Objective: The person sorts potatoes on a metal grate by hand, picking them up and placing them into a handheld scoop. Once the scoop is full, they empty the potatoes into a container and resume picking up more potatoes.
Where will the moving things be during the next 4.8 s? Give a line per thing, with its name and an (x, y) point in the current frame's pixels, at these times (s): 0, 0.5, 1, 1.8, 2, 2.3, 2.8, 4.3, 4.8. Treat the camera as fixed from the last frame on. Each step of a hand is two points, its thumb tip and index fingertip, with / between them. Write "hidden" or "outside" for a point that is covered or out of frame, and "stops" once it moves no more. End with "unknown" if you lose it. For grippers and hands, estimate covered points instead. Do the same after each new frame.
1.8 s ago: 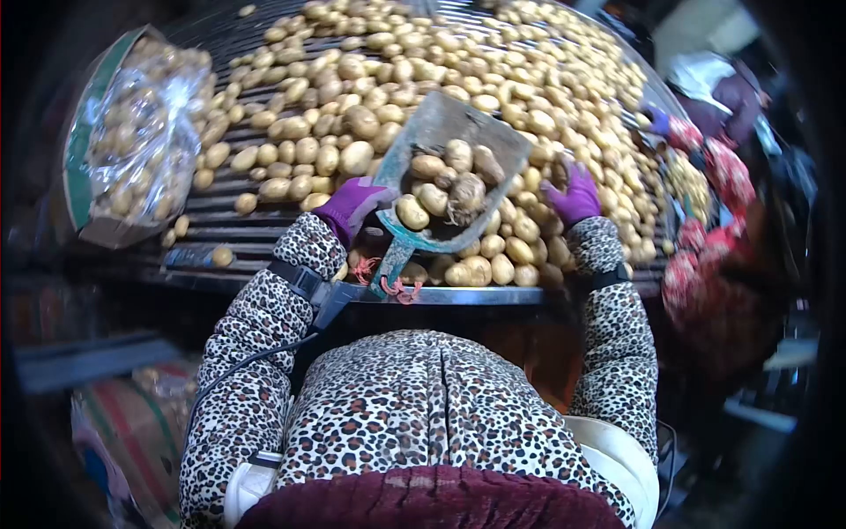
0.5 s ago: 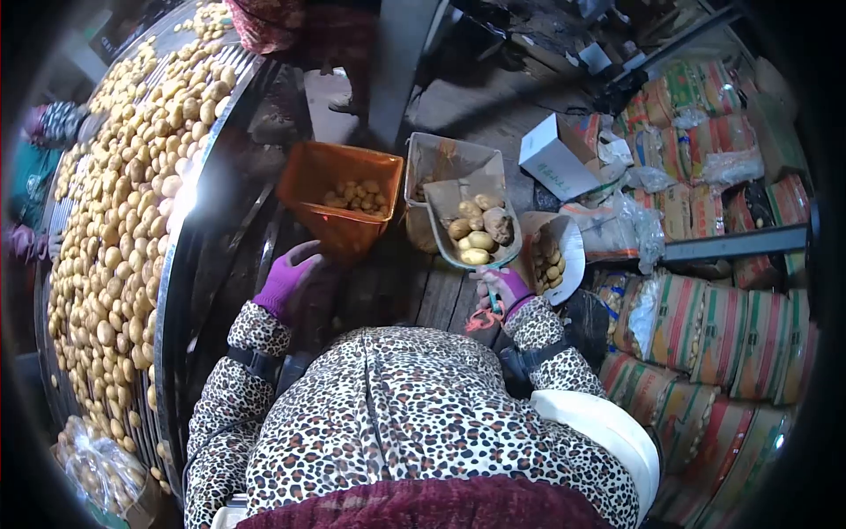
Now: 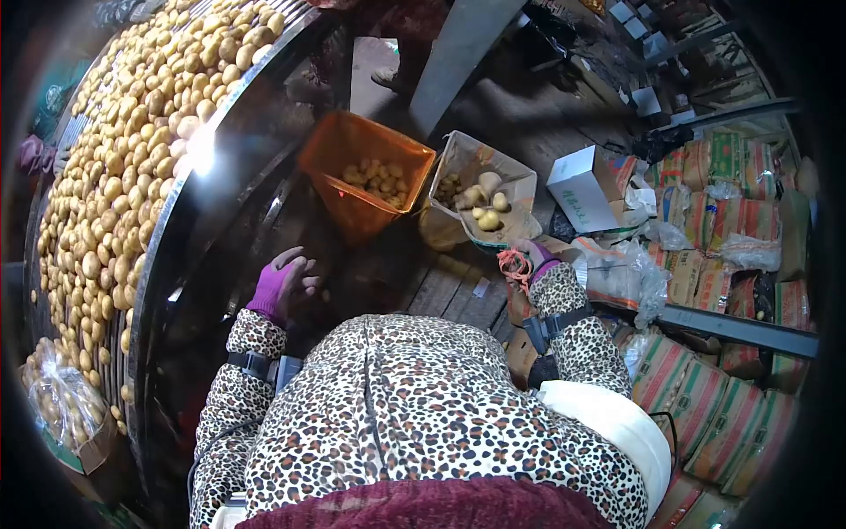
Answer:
teal metal scoop: (494, 218) (486, 220) (229, 221) (111, 306) (114, 298) (114, 306) stops
purple work glove: (283, 284) (285, 281) (241, 324) (152, 363) (145, 362) (89, 334) (93, 263) (131, 183) (166, 134)
left hand: (299, 257)/(299, 249) (303, 254)/(304, 246) (253, 312)/(255, 254) (132, 340)/(133, 327) (132, 338)/(129, 338) (69, 310)/(77, 293) (71, 237)/(83, 209) (84, 164)/(98, 124) (115, 276)/(71, 167)
right hand: (513, 236)/(501, 248) (505, 262)/(499, 281) (308, 320)/(322, 322) (149, 312)/(152, 300) (125, 195)/(132, 190) (111, 192)/(125, 195) (87, 200)/(93, 198) (126, 118)/(135, 121) (130, 96)/(149, 86)

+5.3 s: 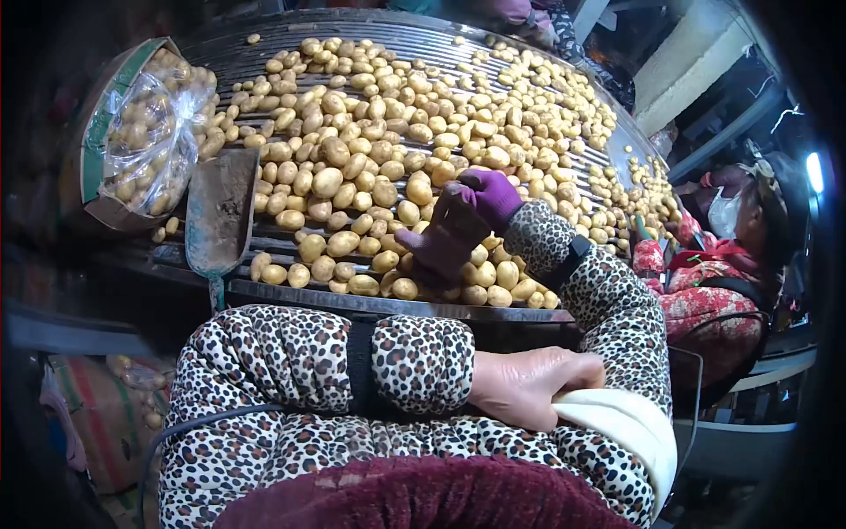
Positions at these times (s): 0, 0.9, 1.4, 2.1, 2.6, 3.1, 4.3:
purple work glove: (443, 241) (397, 275) (381, 224) (376, 237) (392, 249) (395, 253) (373, 245)
left hand: (548, 418)/(591, 398) outside (364, 438)/(419, 408) (322, 257)/(339, 256) (351, 272)/(358, 268) (338, 267)/(353, 262) (337, 273)/(365, 265)
right hand: (450, 192)/(456, 193) (408, 254)/(402, 249) (388, 184)/(388, 181) (432, 182)/(411, 185) (455, 194)/(426, 194) (451, 203)/(429, 203) (360, 279)/(373, 259)

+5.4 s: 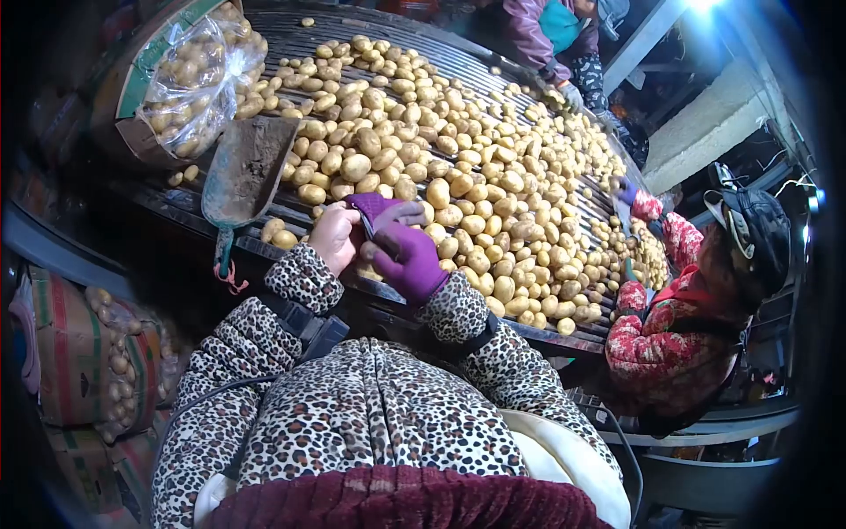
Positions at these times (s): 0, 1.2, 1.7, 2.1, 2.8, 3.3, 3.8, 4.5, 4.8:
purple work glove: (381, 213) (376, 221) (364, 222) (358, 225) (358, 232) (262, 213) (186, 238) (220, 278) (187, 284)
left hand: (370, 217)/(392, 203) (381, 250)/(384, 245) (371, 209)/(402, 213) (389, 232)/(404, 213) (381, 211)/(400, 201) (288, 180)/(301, 173) (205, 206)/(193, 199) (249, 252)/(247, 258) (212, 259)/(216, 256)
right hand: (367, 255)/(377, 250) (394, 249)/(389, 252) (356, 274)/(363, 266) (348, 276)/(361, 271) (342, 296)/(347, 289) (363, 275)/(359, 266) (429, 238)/(415, 205) (302, 261)/(273, 239) (297, 246)/(273, 237)

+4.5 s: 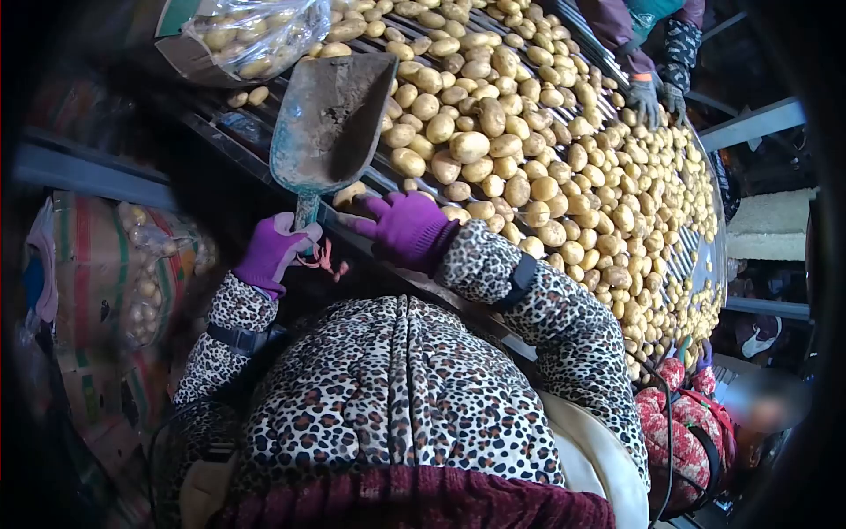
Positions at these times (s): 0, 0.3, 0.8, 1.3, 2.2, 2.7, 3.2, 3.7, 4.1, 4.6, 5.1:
teal metal scoop: (330, 126) (317, 127) (305, 114) (282, 123) (277, 151) (328, 145) (388, 148) (389, 146) (371, 133) (384, 138) (388, 138)
purple work glove: (275, 251) (234, 250) (248, 238) (230, 262) (221, 279) (241, 257) (279, 244) (291, 248) (288, 241) stops
oval yellow potato: hidden hidden hidden (264, 125) (273, 187) (302, 147) (359, 148) (361, 145) (343, 137) (356, 138) (360, 139)
small yellow potato: hidden hidden hidden (297, 132) (288, 163) (333, 153) (389, 157) (393, 154) (375, 143) (386, 146) (389, 144)
round yellow potato: hidden hidden hidden hidden hidden (315, 179) (369, 180) (373, 176) (358, 165) (369, 168) (374, 168)
brown-patched potato: hidden hidden hidden hidden hidden (348, 168) (409, 169) (414, 166) (397, 153) (407, 157) (411, 158)
left hand: (316, 227)/(313, 229) (268, 226)/(273, 216) (277, 214)/(280, 208) (255, 237)/(261, 227) (248, 256)/(252, 251) (276, 242)/(280, 234) (322, 233)/(326, 230) (333, 235)/(336, 228) (325, 226)/(329, 216) (334, 223)/(338, 220) (333, 224)/(337, 221)
right hand: (380, 250)/(349, 216) (379, 233)/(350, 214) (366, 209)/(357, 196) (402, 66)/(412, 40) (397, 149)/(396, 130) (512, 129)/(521, 103) (493, 257)/(490, 229) (441, 216)/(440, 196) (417, 200)/(417, 179) (465, 193)/(464, 154) (547, 273)/(550, 244)

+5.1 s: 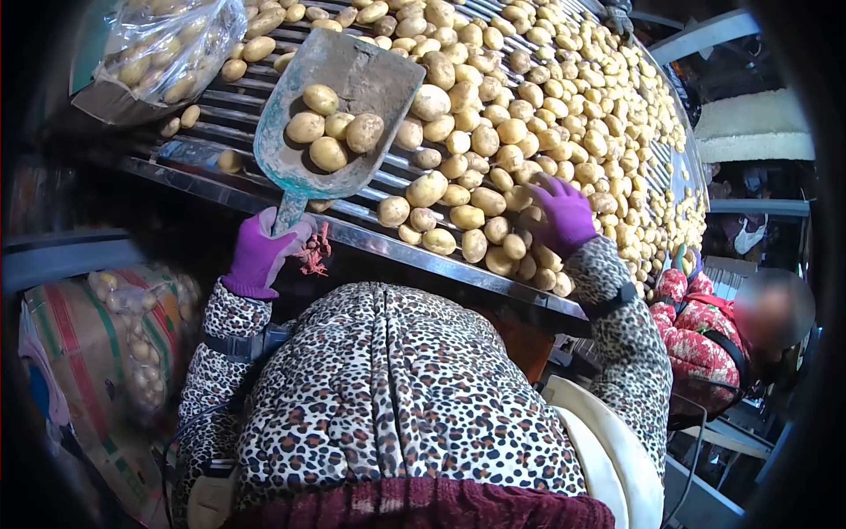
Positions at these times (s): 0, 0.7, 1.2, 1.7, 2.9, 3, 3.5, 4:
teal metal scoop: (336, 118) (336, 118) (334, 120) (347, 123) (352, 132) (347, 133) (349, 134) (453, 166)
purple work glove: (264, 251) (266, 251) (263, 254) (273, 251) (286, 258) (282, 257) (297, 270) (360, 274)
oval yellow potato: (305, 127) (304, 128) (302, 130) (321, 134) (329, 152) (325, 151) (327, 153) (425, 166)
small yellow potato: (338, 124) (339, 126) (336, 127) (352, 130) (355, 144) (352, 143) (356, 142) (456, 173)
round yellow potato: (328, 153) (329, 154) (325, 156) (340, 159) (345, 173) (341, 173) (351, 173) (440, 199)
brown-patched potato: (365, 132) (363, 132) (361, 135) (371, 137) (372, 146) (369, 146) (377, 143) (473, 186)
yellow potato: (320, 99) (320, 99) (318, 101) (335, 103) (343, 122) (338, 121) (335, 121) (447, 141)
large yellow potato: (439, 241) (433, 235) (443, 234) (492, 251) hidden hidden hidden hidden
left hand: (302, 225)/(305, 220) (309, 221)/(311, 221) (306, 224)/(305, 223) (321, 225)/(321, 231) (323, 238)/(320, 251) (320, 237)/(317, 250) (332, 231)/(341, 239) (414, 267)/(404, 266)
right hand: (533, 215)/(529, 185) (430, 246)/(443, 234) (449, 254)/(440, 214) (521, 269)/(492, 230) (552, 375)/(553, 373) (585, 352)/(589, 345) (542, 268)/(561, 235) (530, 260)/(535, 219)

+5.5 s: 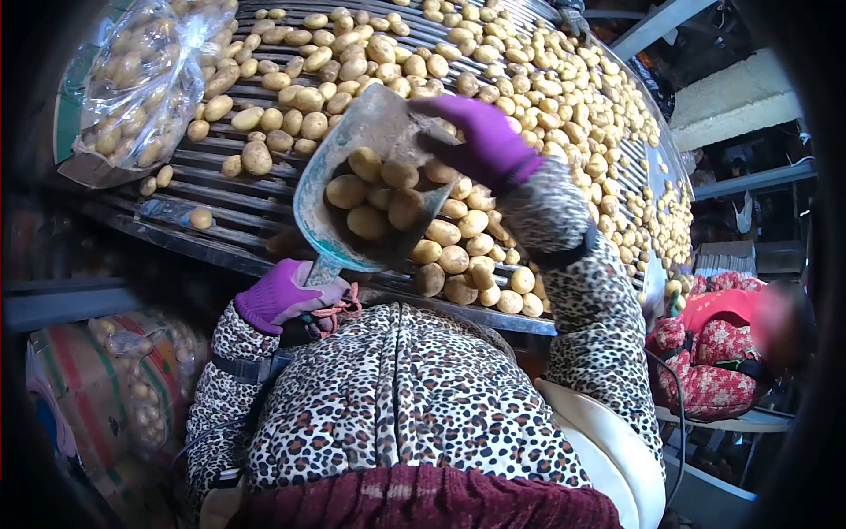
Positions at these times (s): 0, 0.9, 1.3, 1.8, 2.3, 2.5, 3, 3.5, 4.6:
teal metal scoop: (374, 183) (379, 180) (385, 185) (345, 192) (362, 179) (368, 180) (383, 184) stops
purple work glove: (286, 295) (283, 292) (292, 292) (284, 295) (283, 295) (285, 294) (296, 295) (318, 289) (314, 300)
round yellow potato: hidden hidden hidden hidden (402, 137) (433, 161) (457, 188) (575, 335) hidden
left hand: (339, 293)/(344, 284) (336, 286)/(344, 289) (340, 291)/(347, 290) (336, 292)/(344, 291) (337, 295)/(345, 293) (338, 291)/(340, 291) (349, 289)/(350, 290) (360, 281)/(347, 287) (358, 280)/(355, 280)
right hand: (423, 137)/(412, 103) (479, 217)/(484, 206) (559, 214)/(556, 187) (360, 166)/(363, 143) (432, 118)/(401, 120) (467, 142)/(424, 146) (490, 181)/(457, 179) (590, 340)/(583, 319) (534, 301)/(545, 281)

